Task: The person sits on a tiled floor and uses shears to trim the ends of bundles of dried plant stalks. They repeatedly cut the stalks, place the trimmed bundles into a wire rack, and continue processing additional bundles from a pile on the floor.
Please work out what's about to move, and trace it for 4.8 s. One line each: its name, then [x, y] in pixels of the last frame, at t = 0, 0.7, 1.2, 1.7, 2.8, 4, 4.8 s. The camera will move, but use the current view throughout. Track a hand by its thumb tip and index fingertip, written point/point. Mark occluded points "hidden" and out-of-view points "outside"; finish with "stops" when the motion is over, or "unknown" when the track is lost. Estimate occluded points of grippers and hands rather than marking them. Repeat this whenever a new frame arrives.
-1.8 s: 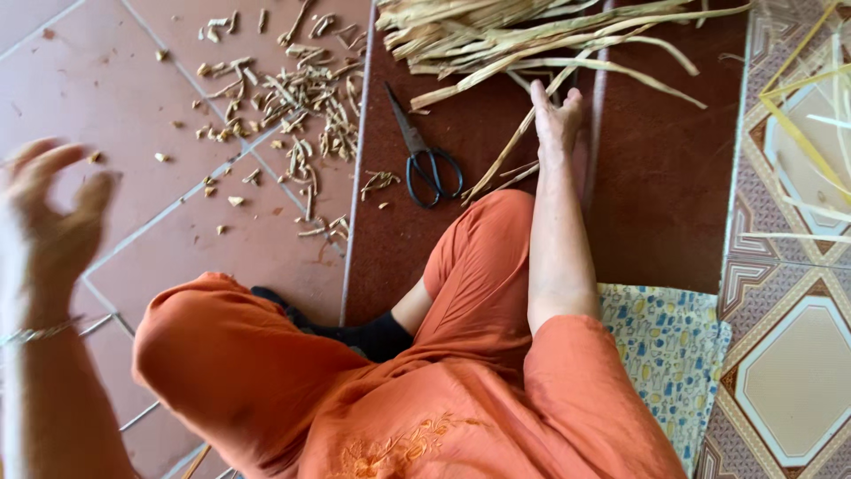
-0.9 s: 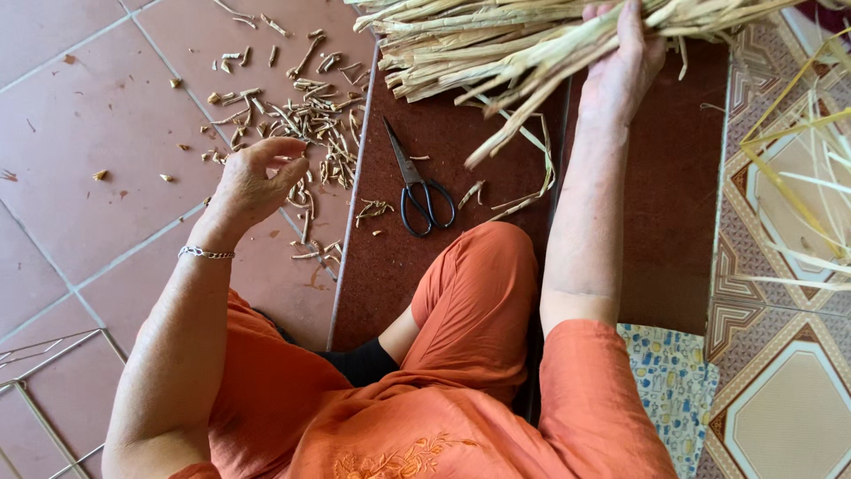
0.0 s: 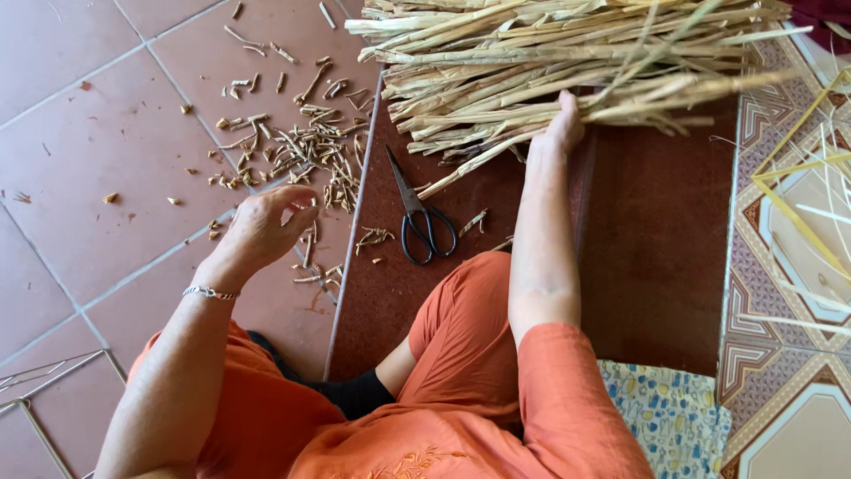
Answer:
bundle of dried stalks: [598, 104] [593, 98] [586, 85] [615, 100] [504, 131] [195, 219] [253, 205]
left hand: [314, 212]/[314, 197] [310, 223]/[309, 202] [307, 227]/[301, 210] [327, 211]/[329, 191] [531, 165]/[490, 85] [168, 220]/[163, 210] [240, 224]/[172, 190]
right hand: [567, 89]/[564, 90] [559, 70]/[560, 73] [558, 63]/[559, 77] [627, 65]/[647, 52] [481, 136]/[489, 124] [310, 134]/[280, 116] [245, 214]/[245, 203]

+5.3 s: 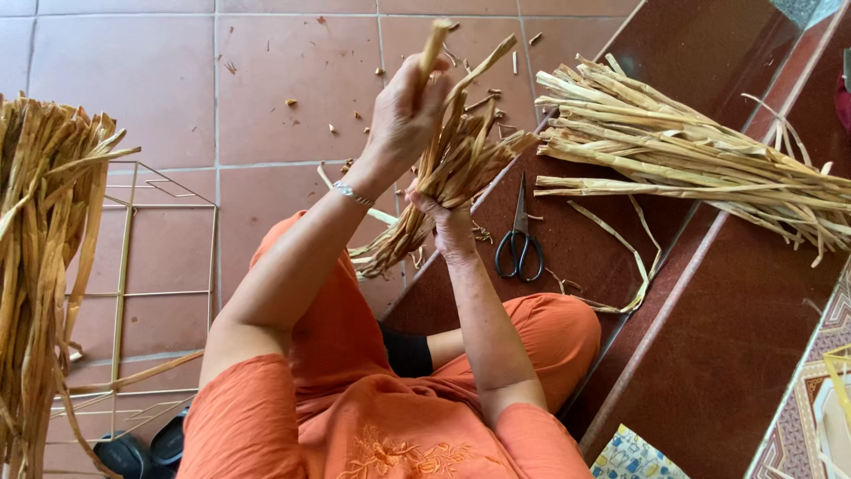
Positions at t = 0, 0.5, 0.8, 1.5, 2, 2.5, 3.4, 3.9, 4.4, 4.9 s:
black-handled shears: [520, 230] [520, 230] [520, 230] [520, 230] [520, 225] [520, 227] [488, 164] [492, 181] stops
bundle of dried stalks: [432, 193] [449, 194] [433, 182] [422, 178] [399, 160] [391, 164] [402, 183] [405, 195] stops
left hand: [446, 84]/[441, 70] [396, 55]/[398, 56] [438, 86]/[454, 86] [454, 169]/[469, 148] [435, 136]/[433, 128] [420, 136]/[419, 125] [439, 168]/[436, 162] [439, 184]/[441, 176] [438, 181]/[438, 173] [438, 171]/[438, 161]
right hand: [413, 196]/[419, 181] [453, 177]/[449, 169] [428, 180]/[428, 158] [403, 186]/[400, 174] [501, 258]/[521, 239] [512, 244]/[532, 234] [486, 210]/[473, 163] [490, 217]/[477, 182] [490, 221]/[477, 177] [492, 223]/[480, 175]

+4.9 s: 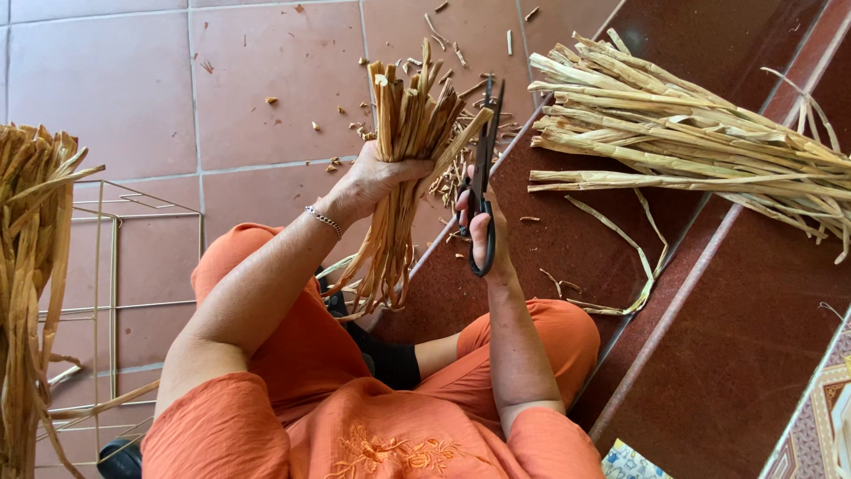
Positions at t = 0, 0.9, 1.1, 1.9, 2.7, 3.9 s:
black-handled shears: [483, 180] [483, 179] [482, 180] [457, 188] [462, 190] [537, 161]
bundle of dried stalks: [398, 190] [392, 195] [391, 194] [392, 186] [406, 191] [423, 199]
left hand: [429, 167]/[429, 156] [424, 170]/[429, 164] [424, 173]/[428, 161] [424, 159]/[423, 144] [439, 180]/[437, 167] [455, 187]/[461, 179]
right hand: [485, 219]/[473, 169] [484, 228]/[468, 174] [473, 215]/[468, 182] [458, 227]/[447, 183] [453, 216]/[455, 184] [482, 183]/[498, 168]

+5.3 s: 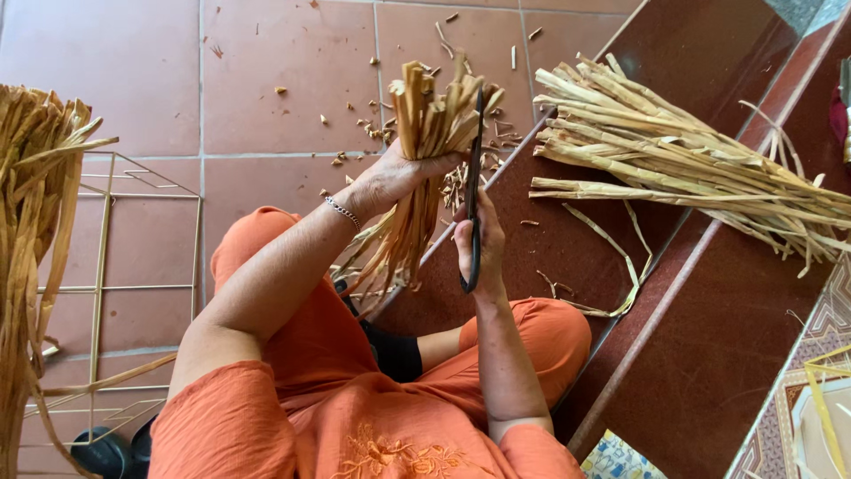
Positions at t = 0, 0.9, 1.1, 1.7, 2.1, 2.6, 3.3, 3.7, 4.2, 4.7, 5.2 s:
black-handled shears: [473, 189] [529, 164] [556, 139] [560, 144] [539, 137] [479, 194] [477, 186] [481, 187] [481, 184] [508, 159] [548, 143]
bundle of dried stalks: [416, 184] [422, 190] [427, 193] [422, 191] [427, 193] [421, 186] [423, 188] [424, 189] [418, 187] [426, 191] [439, 179]
left hand: [457, 162]/[462, 141] [457, 181]/[462, 169] [458, 189]/[467, 173] [459, 170]/[464, 159] [460, 199]/[471, 160] [452, 174]/[453, 166] [458, 177]/[464, 154] [459, 174]/[463, 154] [456, 171]/[456, 154] [459, 171]/[460, 146] [465, 177]/[467, 138]
right hand: [462, 222]/[472, 184] [482, 188]/[496, 168] [485, 159]/[525, 132] [491, 156]/[532, 132] [474, 160]/[505, 137] [458, 230]/[476, 183] [465, 216]/[463, 189] [464, 219]/[469, 184] [468, 210]/[462, 189] [448, 197]/[487, 167] [480, 161]/[509, 145]

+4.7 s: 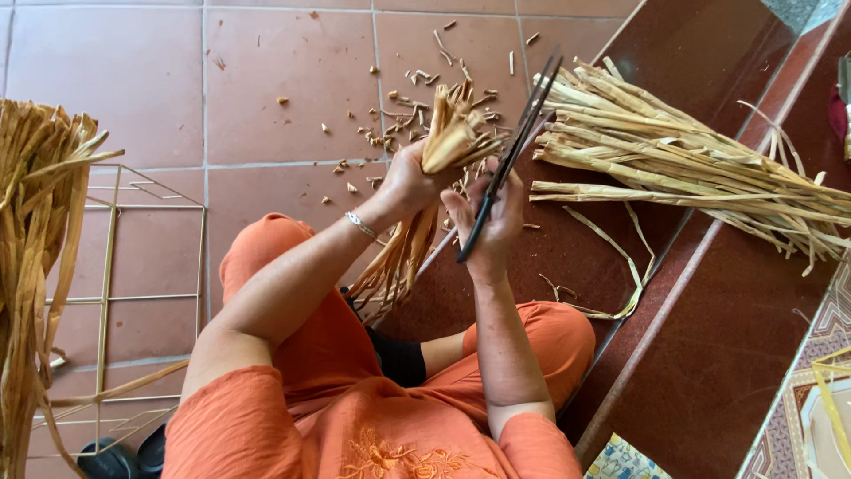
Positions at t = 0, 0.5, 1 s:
black-handled shears: [507, 160] [546, 143] [549, 141]
bundle of dried stalks: [425, 193] [438, 181] [444, 187]
left hand: [459, 172]/[459, 147] [464, 178]/[466, 139] [468, 183]/[460, 118]
right hand: [448, 198]/[486, 168] [478, 161]/[507, 146] [487, 160]/[511, 137]

